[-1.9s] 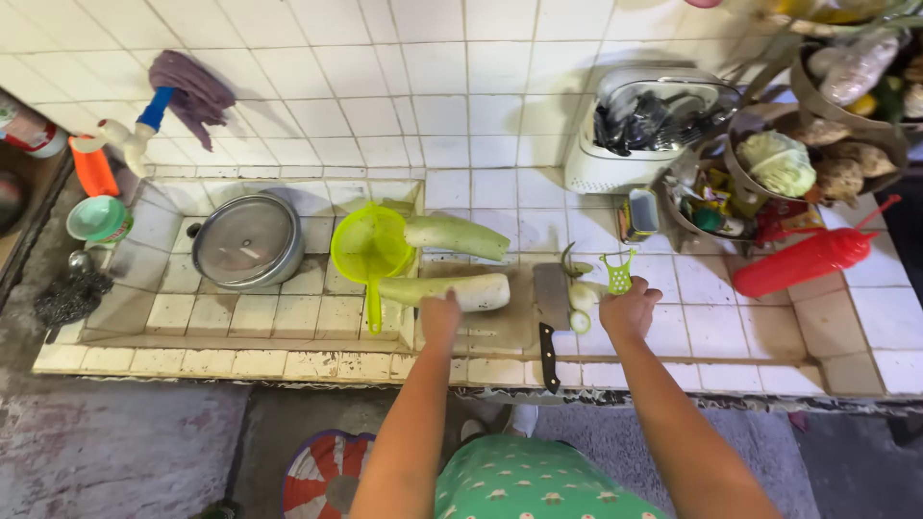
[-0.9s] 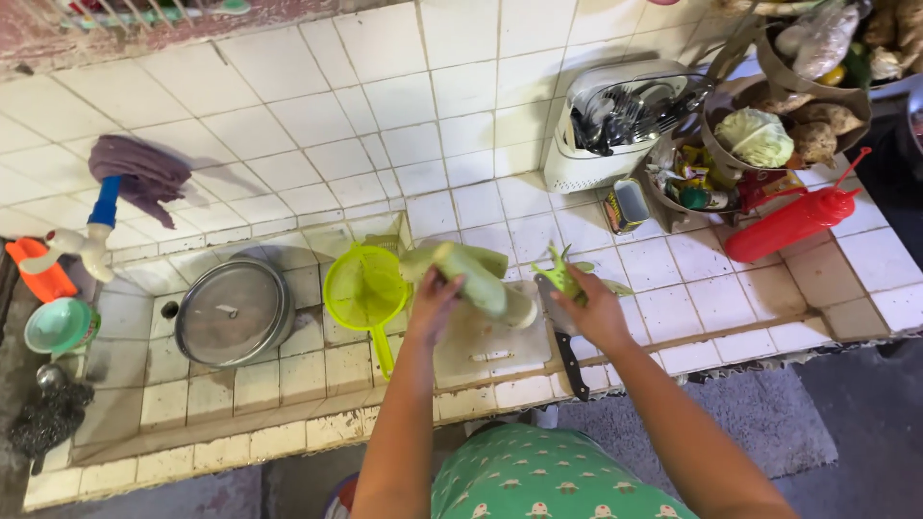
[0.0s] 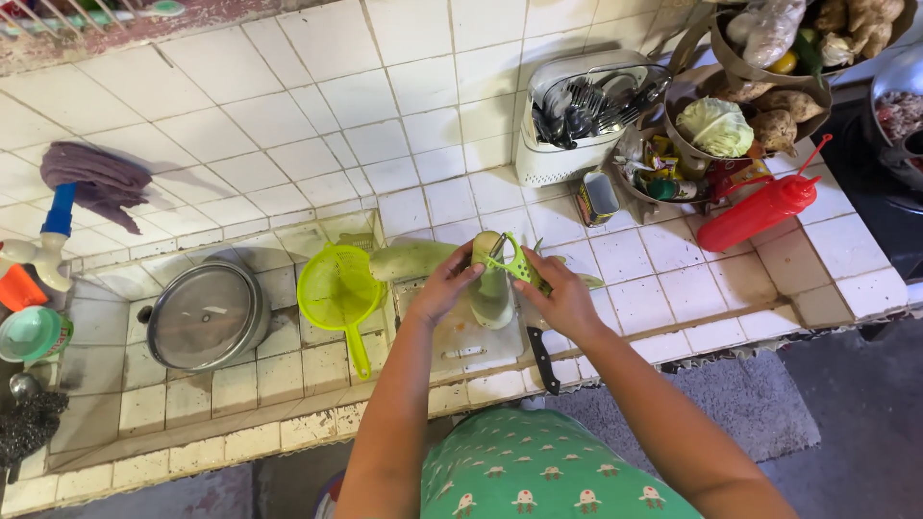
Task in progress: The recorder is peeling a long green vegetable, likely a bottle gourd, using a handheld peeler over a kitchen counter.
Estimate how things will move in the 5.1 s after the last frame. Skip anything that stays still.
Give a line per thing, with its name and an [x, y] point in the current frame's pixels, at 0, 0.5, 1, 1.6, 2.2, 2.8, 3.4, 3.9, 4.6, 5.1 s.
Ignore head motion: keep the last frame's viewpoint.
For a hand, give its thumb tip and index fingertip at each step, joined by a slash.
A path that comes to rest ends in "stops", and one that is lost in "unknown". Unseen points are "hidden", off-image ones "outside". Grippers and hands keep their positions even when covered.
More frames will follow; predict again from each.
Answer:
long pale green bottle gourd with trimmed ends: [490, 283] [475, 282] [462, 273] [475, 280] [474, 281] [475, 283] [468, 277] [476, 283] [461, 278] [458, 269]
lime green plastic peeler: [516, 262] [498, 283] [533, 318] [513, 258] [495, 256] [500, 269] [525, 302] [500, 253] [504, 309] [545, 308]
left hand: [480, 267]/[481, 242] [459, 253]/[464, 239] [420, 237]/[432, 227] [464, 245]/[467, 227] [463, 252]/[466, 233] [463, 252]/[465, 234] [455, 244]/[454, 225] [469, 246]/[470, 225] [438, 238]/[441, 223] [446, 235]/[435, 215]
right hand: [517, 286]/[527, 246] [503, 308]/[513, 273] [539, 335]/[546, 314] [509, 279]/[519, 240] [501, 275]/[504, 252] [496, 290]/[507, 250] [531, 313]/[539, 299] [502, 275]/[509, 240] [512, 328]/[513, 297] [547, 291]/[528, 304]

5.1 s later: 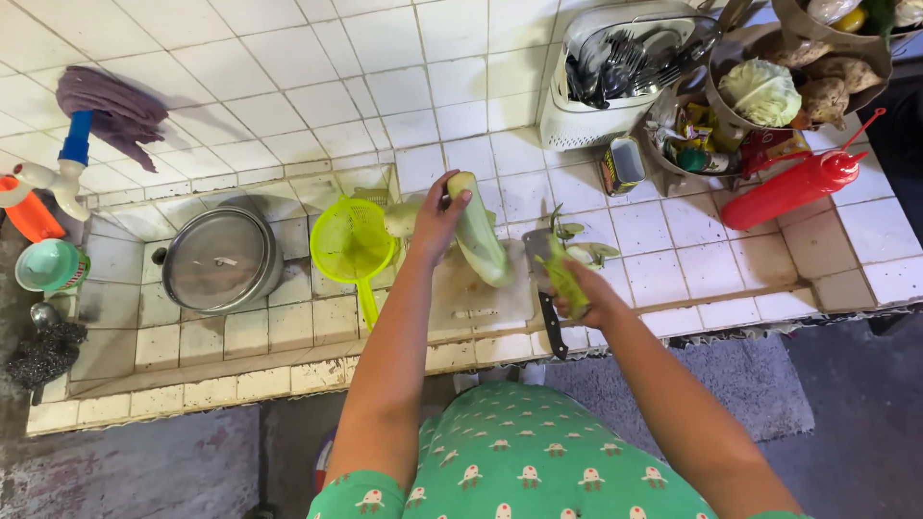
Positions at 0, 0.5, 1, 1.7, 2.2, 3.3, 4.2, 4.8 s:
long pale green bottle gourd with trimmed ends: [477, 231] [467, 225] [460, 238] [479, 246] [480, 253] [476, 251] [470, 250] [457, 247]
lime green plastic peeler: [561, 278] [504, 264] [529, 292] [515, 233] [495, 225] [509, 250] [577, 288] [506, 284]
left hand: [468, 194]/[457, 173] [457, 198]/[441, 174] [431, 199]/[415, 180] [456, 200]/[460, 186] [462, 205]/[468, 191] [464, 210]/[460, 190] [456, 211]/[440, 187] [445, 214]/[424, 193]
right hand: [565, 260]/[544, 273] [502, 280]/[511, 250] [536, 312]/[539, 278] [512, 253]/[523, 220] [497, 249]/[507, 218] [509, 269]/[520, 240] [547, 286]/[545, 298] [506, 300]/[514, 270]

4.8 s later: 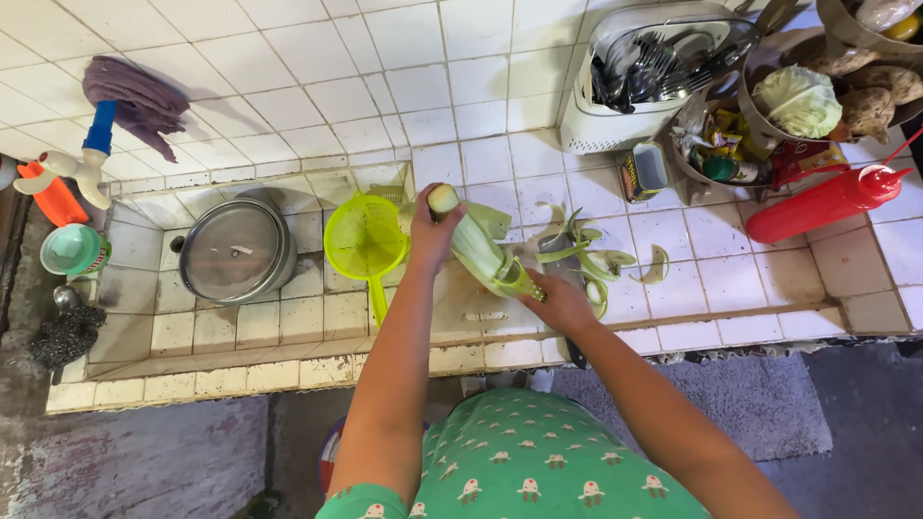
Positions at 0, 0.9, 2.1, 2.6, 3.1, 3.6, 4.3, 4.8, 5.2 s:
long pale green bottle gourd with trimmed ends: [473, 242] [472, 252] [472, 250] [464, 251] [461, 254] [465, 252] [463, 253] [459, 257] [454, 259]
lime green plastic peeler: [521, 281] [518, 271] [539, 282] [526, 287] [576, 306] [510, 268] [565, 300] [524, 285] [554, 284]
left hand: [463, 208]/[442, 186] [457, 218]/[441, 197] [456, 215]/[439, 195] [441, 215]/[422, 198] [427, 214]/[406, 204] [447, 222]/[429, 204] [434, 218]/[412, 203] [430, 223]/[410, 209] [414, 227]/[395, 216]
right hand: [521, 298]/[529, 268] [518, 290]/[530, 264] [539, 299]/[548, 274] [533, 310]/[535, 278] [574, 281]/[565, 295] [510, 287]/[518, 259] [566, 296]/[566, 313] [528, 304]/[531, 273] [559, 299]/[565, 281]

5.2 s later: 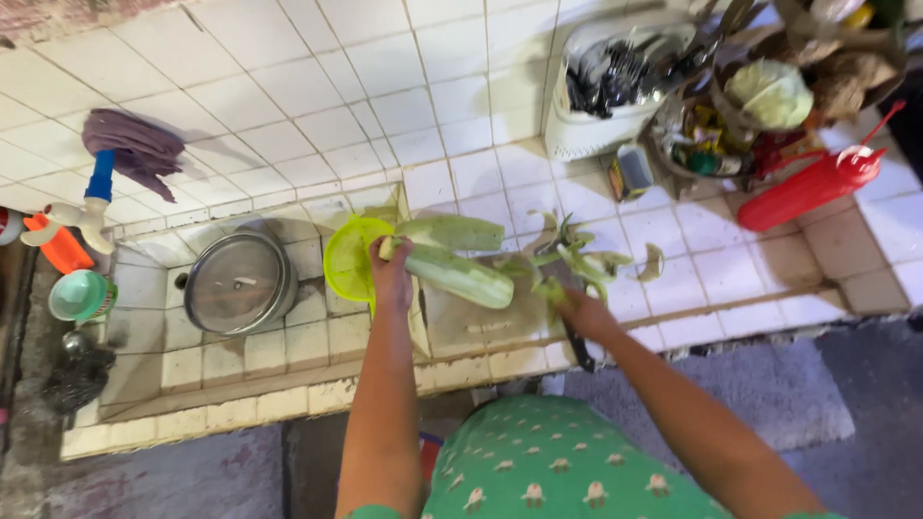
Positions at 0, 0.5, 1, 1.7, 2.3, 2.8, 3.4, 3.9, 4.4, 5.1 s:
long pale green bottle gourd with trimmed ends: [448, 274] [453, 274] [447, 273] [490, 274] [507, 274] [505, 274] [499, 265] [492, 263] [489, 264] [498, 264]
lime green plastic peeler: [551, 291] [528, 300] [545, 301] [506, 252] [530, 248] [528, 260] [546, 260] [524, 270] [587, 289] [513, 250]
left hand: [407, 245]/[388, 236] [407, 241]/[389, 234] [403, 240]/[384, 237] [453, 229]/[462, 225] [498, 227]/[499, 222] [504, 228]/[499, 219] [489, 218]/[486, 215] [473, 218]/[470, 215] [488, 231]/[471, 217] [481, 215]/[484, 222]
right hand: [557, 305]/[562, 287] [538, 323]/[536, 289] [548, 318]/[555, 287] [509, 274]/[515, 235] [533, 270]/[542, 229] [531, 281]/[543, 244] [553, 277]/[561, 251] [525, 291]/[531, 257] [579, 276]/[561, 287] [517, 275]/[522, 233]

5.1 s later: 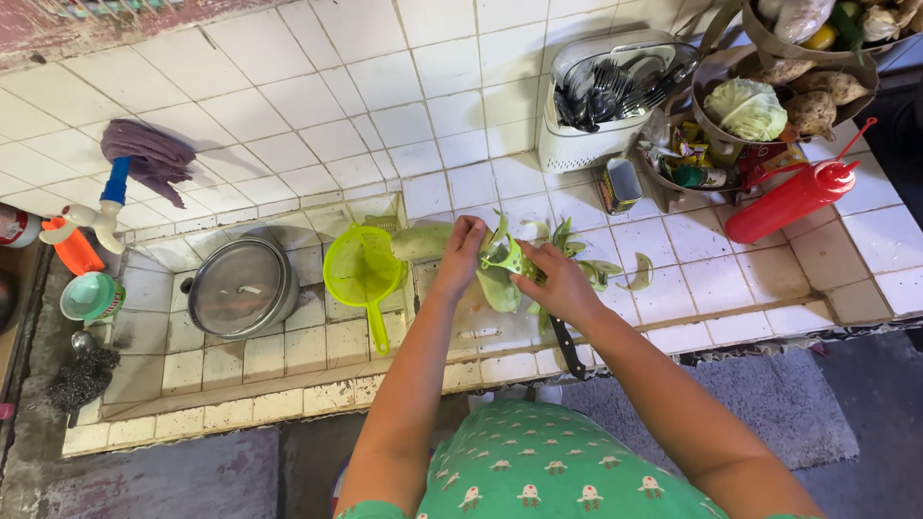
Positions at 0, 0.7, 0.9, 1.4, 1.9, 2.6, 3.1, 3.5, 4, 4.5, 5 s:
lime green plastic peeler: [511, 257] [535, 275] [536, 274] [576, 304] [503, 266] [572, 310] [516, 282] [573, 310] [512, 281] [544, 309] [526, 287]
left hand: [480, 223]/[483, 230] [481, 221]/[484, 228] [496, 226]/[497, 228] [483, 230]/[473, 228] [480, 231]/[475, 229] [473, 230]/[463, 225] [477, 238]/[458, 225] [474, 239]/[454, 227] [484, 241]/[464, 225] [467, 237]/[447, 223] [471, 236]/[453, 226]
right hand: [514, 281]/[519, 240] [537, 293]/[541, 282] [538, 293]/[540, 274] [577, 286]/[553, 301] [507, 288]/[510, 253] [565, 287]/[546, 307] [514, 301]/[519, 264] [555, 304]/[560, 303] [511, 302]/[520, 266] [550, 329]/[551, 297] [525, 308]/[537, 280]

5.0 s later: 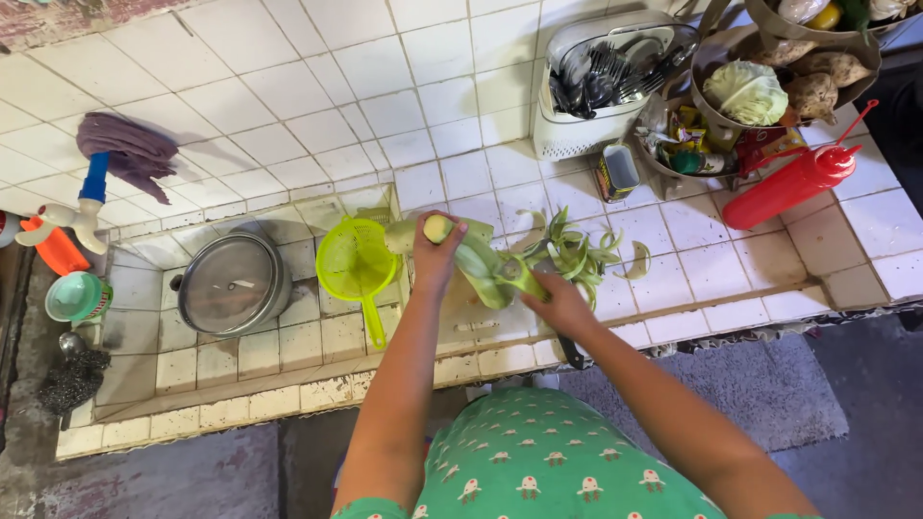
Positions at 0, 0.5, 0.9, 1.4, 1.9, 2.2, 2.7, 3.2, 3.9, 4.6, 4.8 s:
lime green plastic peeler: [522, 277] [515, 281] [565, 304] [515, 278] [560, 311] [529, 294] [512, 276] [527, 277] [503, 262] [525, 275] [498, 265]
left hand: [465, 227]/[447, 217] [451, 230]/[430, 220] [446, 227]/[427, 220] [444, 226]/[427, 221] [420, 224]/[401, 225] [412, 226]/[395, 229] [442, 235]/[425, 224] [450, 238]/[435, 223] [464, 249]/[453, 227] [452, 226]/[442, 219] [458, 228]/[448, 220]
right hand: [522, 298]/[533, 269] [516, 302]/[523, 267] [557, 287]/[556, 295] [517, 297]/[523, 264] [556, 296]/[554, 310] [533, 315]/[539, 281] [511, 297]/[515, 258] [538, 299]/[535, 265] [508, 284]/[506, 243] [530, 292]/[539, 266] [500, 286]/[506, 246]

